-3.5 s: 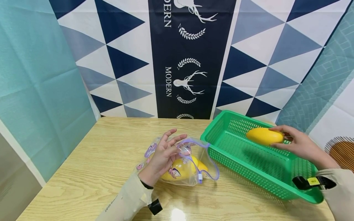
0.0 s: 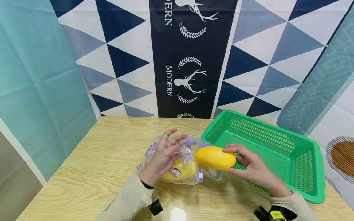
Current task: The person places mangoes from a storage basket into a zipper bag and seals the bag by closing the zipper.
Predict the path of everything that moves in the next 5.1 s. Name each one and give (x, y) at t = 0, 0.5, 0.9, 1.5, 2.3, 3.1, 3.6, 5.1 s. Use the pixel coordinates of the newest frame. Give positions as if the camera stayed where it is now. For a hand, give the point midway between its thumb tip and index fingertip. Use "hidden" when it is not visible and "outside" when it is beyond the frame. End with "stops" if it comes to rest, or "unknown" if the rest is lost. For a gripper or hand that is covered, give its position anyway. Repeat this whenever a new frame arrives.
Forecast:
yellow mango: (215, 158) (210, 155) (206, 154) (199, 153) (197, 152) (197, 152) (197, 152) hidden
clear zipper bag with purple seal: (179, 162) (179, 162) (179, 162) (179, 162) (179, 161) (178, 160) (179, 161) (183, 156)
left hand: (184, 138) (185, 138) (185, 138) (184, 137) (182, 135) (181, 135) (181, 136) (176, 132)
right hand: (231, 161) (224, 158) (215, 156) (209, 156) (213, 151) (214, 157) (214, 157) (212, 143)

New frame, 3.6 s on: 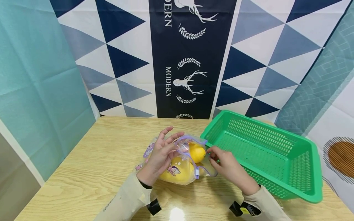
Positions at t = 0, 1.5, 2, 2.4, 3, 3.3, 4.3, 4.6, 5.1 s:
yellow mango: (196, 152) hidden (179, 148) (182, 147) hidden hidden hidden hidden hidden
clear zipper bag with purple seal: (179, 161) (182, 156) (181, 154) (181, 152) (182, 152) (182, 152) (181, 151) (181, 150) (178, 148)
left hand: (181, 136) (175, 132) (170, 128) (167, 125) (162, 124) (164, 124) (178, 150) (177, 148) (167, 143)
right hand: (213, 157) (211, 143) (208, 135) (210, 130) (213, 123) stops

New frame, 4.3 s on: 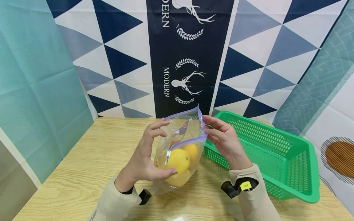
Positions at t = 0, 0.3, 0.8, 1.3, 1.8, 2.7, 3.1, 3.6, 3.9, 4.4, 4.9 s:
clear zipper bag with purple seal: (179, 152) (179, 151) (176, 148) (175, 146) (175, 144) (174, 143) (174, 141) (176, 142) (178, 146) (183, 147) (183, 147)
left hand: (176, 151) (175, 149) (165, 143) (165, 137) (165, 135) (163, 133) (158, 128) (152, 125) (149, 124) stops
right hand: (210, 123) (211, 123) (211, 124) (206, 128) (211, 124) (212, 124) (217, 122) (223, 121) (229, 121) stops

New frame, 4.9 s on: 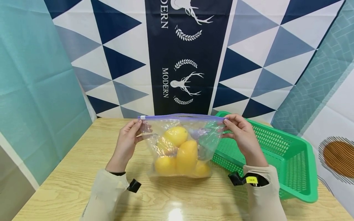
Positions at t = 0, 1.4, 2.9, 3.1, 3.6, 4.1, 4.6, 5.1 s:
right hand: (229, 120) (228, 120) (193, 114) (186, 115) (171, 119) (160, 121) (155, 121) (153, 123)

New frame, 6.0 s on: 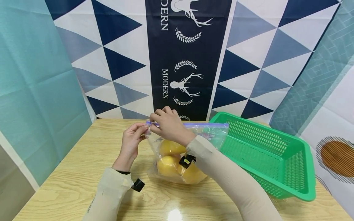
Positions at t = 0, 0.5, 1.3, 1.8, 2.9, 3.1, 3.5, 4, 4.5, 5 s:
right hand: (157, 124) (163, 125) (173, 125) (178, 125) (189, 124) (192, 125) (198, 125) (203, 126) (210, 126) (215, 127)

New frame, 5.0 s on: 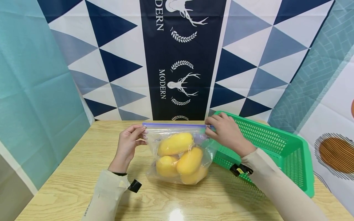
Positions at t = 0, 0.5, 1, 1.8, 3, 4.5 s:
clear zipper bag with purple seal: (182, 153) (182, 154) (182, 154) (182, 153) (177, 162) (175, 159)
left hand: (150, 128) (149, 128) (150, 128) (149, 126) (141, 130) (148, 127)
right hand: (212, 127) (217, 127) (222, 128) (222, 126) (226, 131) (217, 127)

